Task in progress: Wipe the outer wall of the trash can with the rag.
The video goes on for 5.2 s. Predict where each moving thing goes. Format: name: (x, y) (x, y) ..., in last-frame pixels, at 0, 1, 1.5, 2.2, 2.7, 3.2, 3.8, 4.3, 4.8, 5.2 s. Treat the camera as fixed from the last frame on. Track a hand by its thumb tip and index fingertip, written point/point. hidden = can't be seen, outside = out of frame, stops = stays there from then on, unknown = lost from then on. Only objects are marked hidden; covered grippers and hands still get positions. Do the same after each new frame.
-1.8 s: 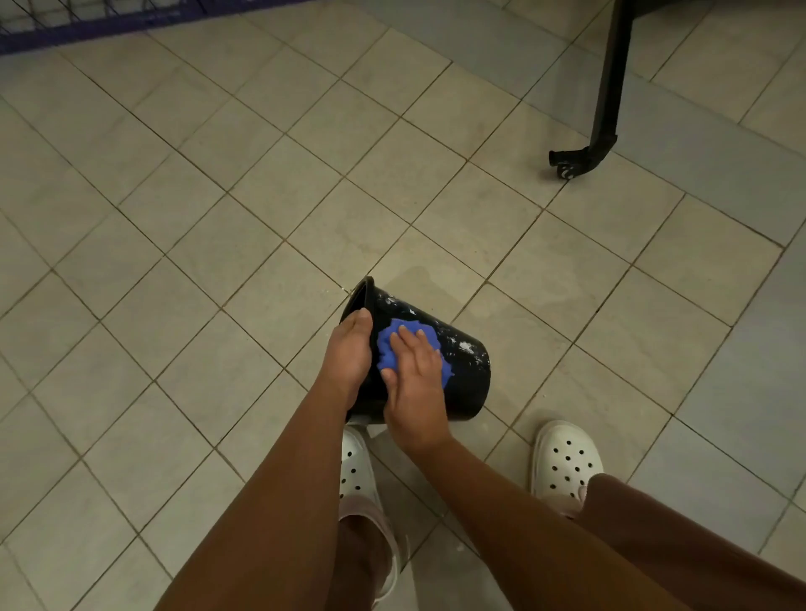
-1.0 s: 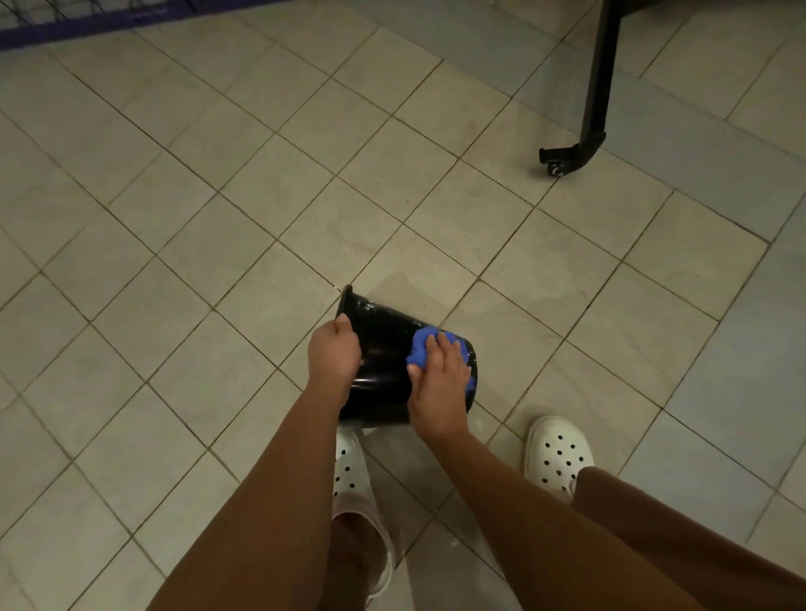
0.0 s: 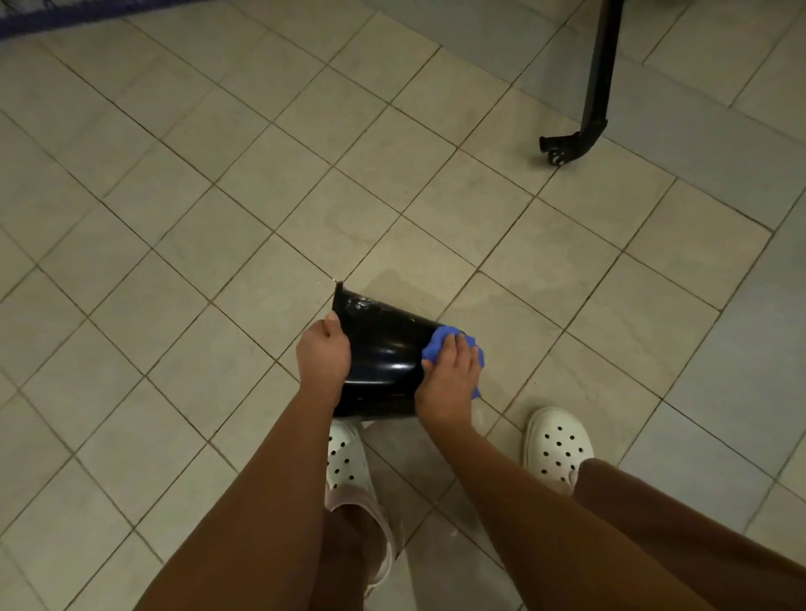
black plastic trash can: (395, 358) (399, 358) (402, 358) (405, 368) (415, 360) (417, 361) (420, 356) (419, 354) (420, 355) (408, 354)
blue cloth rag: (451, 349) (458, 348) (468, 337) (428, 345) (411, 343) (409, 353) (409, 327) (418, 334) (411, 333) (463, 339)
left hand: (326, 311)/(345, 336) (335, 307)/(351, 320) (347, 317)/(360, 330) (350, 305)/(367, 318) (360, 307)/(379, 326) (361, 301)/(390, 321) (357, 287)/(403, 307) (368, 299)/(395, 308) (366, 305)/(392, 315) (354, 301)/(377, 313)
right hand: (430, 358)/(452, 332) (436, 355)/(462, 332) (463, 340)/(476, 329) (403, 358)/(410, 334) (384, 369)/(390, 328) (383, 395)/(382, 344) (386, 363)/(385, 310) (394, 357)/(402, 306) (383, 356)/(393, 305) (445, 342)/(464, 318)

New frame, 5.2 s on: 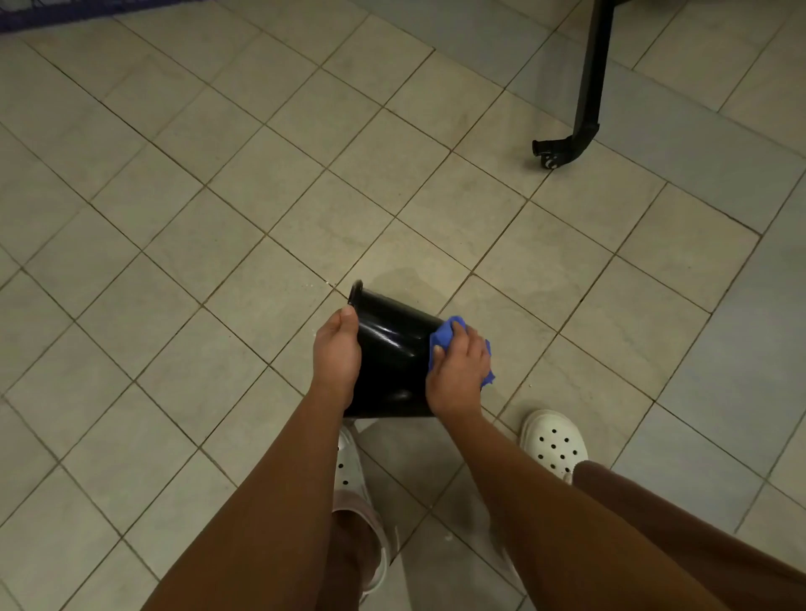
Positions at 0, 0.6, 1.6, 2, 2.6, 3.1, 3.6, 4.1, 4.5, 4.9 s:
black plastic trash can: (403, 358) (400, 363) (394, 361) (402, 340) (402, 337) (404, 336) (413, 340) (413, 335) (407, 333) (402, 336)
blue cloth rag: (457, 343) (464, 342) (472, 352) (477, 341) (449, 330) (447, 332) (400, 323) (400, 315) (452, 330) (463, 327)
left hand: (348, 304)/(371, 316) (341, 310)/(360, 320) (344, 278)/(349, 307) (353, 302)/(366, 312) (351, 304)/(364, 316) (348, 306)/(363, 318) (357, 312)/(375, 322) (353, 305)/(373, 318) (354, 302)/(372, 316) (350, 309)/(366, 323)
right hand: (439, 346)/(458, 322) (452, 354)/(473, 332) (469, 350)/(480, 332) (470, 346)/(488, 322) (445, 348)/(451, 317) (436, 347)/(448, 313) (392, 341)/(393, 303) (390, 330)/(392, 293) (427, 333)/(448, 315) (455, 334)/(463, 318)

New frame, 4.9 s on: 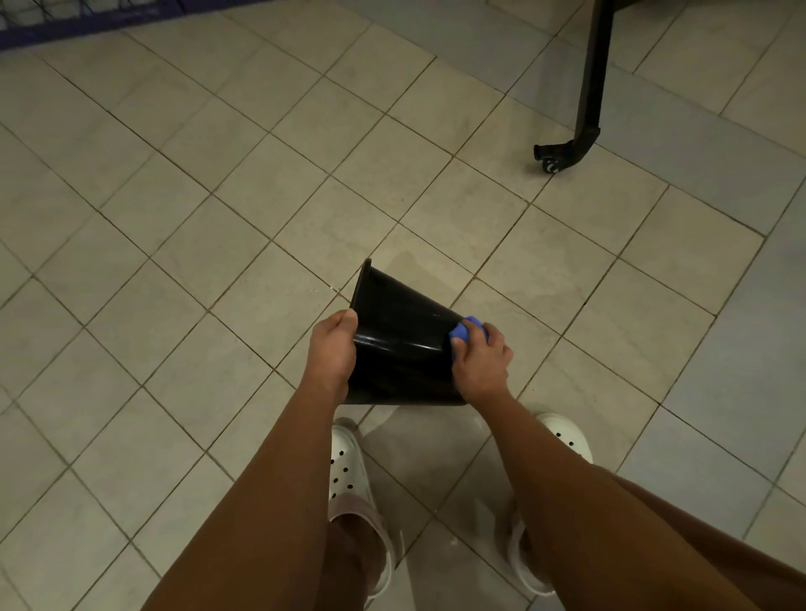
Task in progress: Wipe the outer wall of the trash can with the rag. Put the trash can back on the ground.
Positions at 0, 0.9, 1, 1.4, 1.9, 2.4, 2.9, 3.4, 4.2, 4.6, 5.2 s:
black plastic trash can: (405, 340) (403, 342) (409, 339) (401, 337) (406, 332) (399, 335) (399, 334) (368, 315) (341, 298) (350, 311) (358, 315)
blue cloth rag: (466, 331) (468, 325) (476, 329) (452, 316) (450, 309) (463, 326) (471, 330) (448, 368) (429, 398) (436, 406) (459, 356)
left hand: (353, 314)/(369, 327) (356, 310)/(369, 323) (358, 309)/(372, 322) (354, 307)/(369, 321) (361, 302)/(378, 313) (351, 309)/(366, 326) (363, 301)/(375, 311) (366, 293)/(376, 299) (409, 312)/(396, 302) (429, 328)/(414, 315) (445, 336)/(425, 325)
right hand: (458, 338)/(466, 322) (464, 344)/(486, 310) (474, 346)/(494, 310) (448, 339)/(450, 302) (452, 322)/(454, 292) (468, 339)/(470, 310) (469, 353)/(478, 316) (444, 354)/(446, 326) (423, 373)/(416, 360) (421, 373)/(424, 362) (463, 351)/(470, 323)

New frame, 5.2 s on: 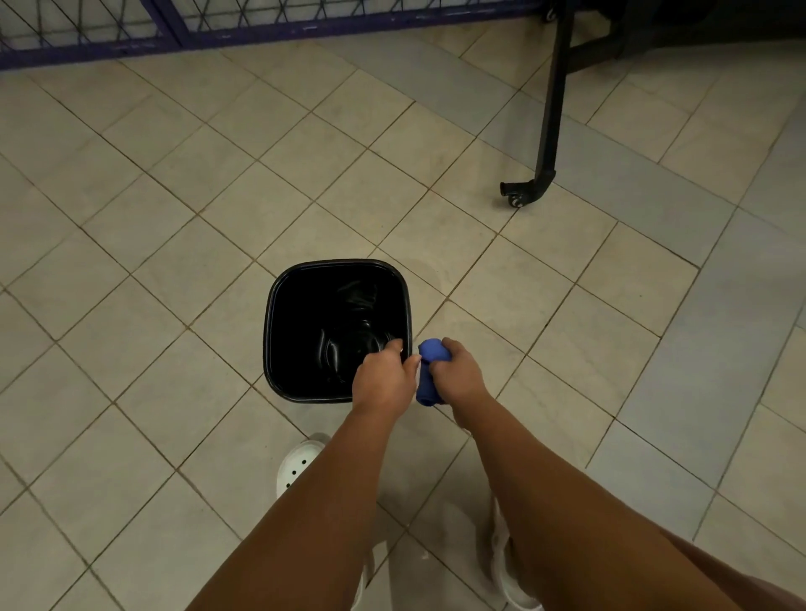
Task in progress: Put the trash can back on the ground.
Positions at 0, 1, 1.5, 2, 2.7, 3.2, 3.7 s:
blue cloth rag: (431, 369) (482, 362) (501, 376) (475, 366) (445, 310) (449, 337) (453, 334)
left hand: (417, 350)/(400, 340) (448, 355)/(452, 364) (482, 352)/(477, 333) (465, 370)/(467, 372) (462, 343)/(462, 332) unknown
right hand: (433, 364)/(441, 339) (513, 327)/(521, 352) (489, 319)/(514, 350) (485, 363)/(485, 359) (461, 341)/(456, 323) (467, 376)/(465, 376) (461, 374)/(455, 371)

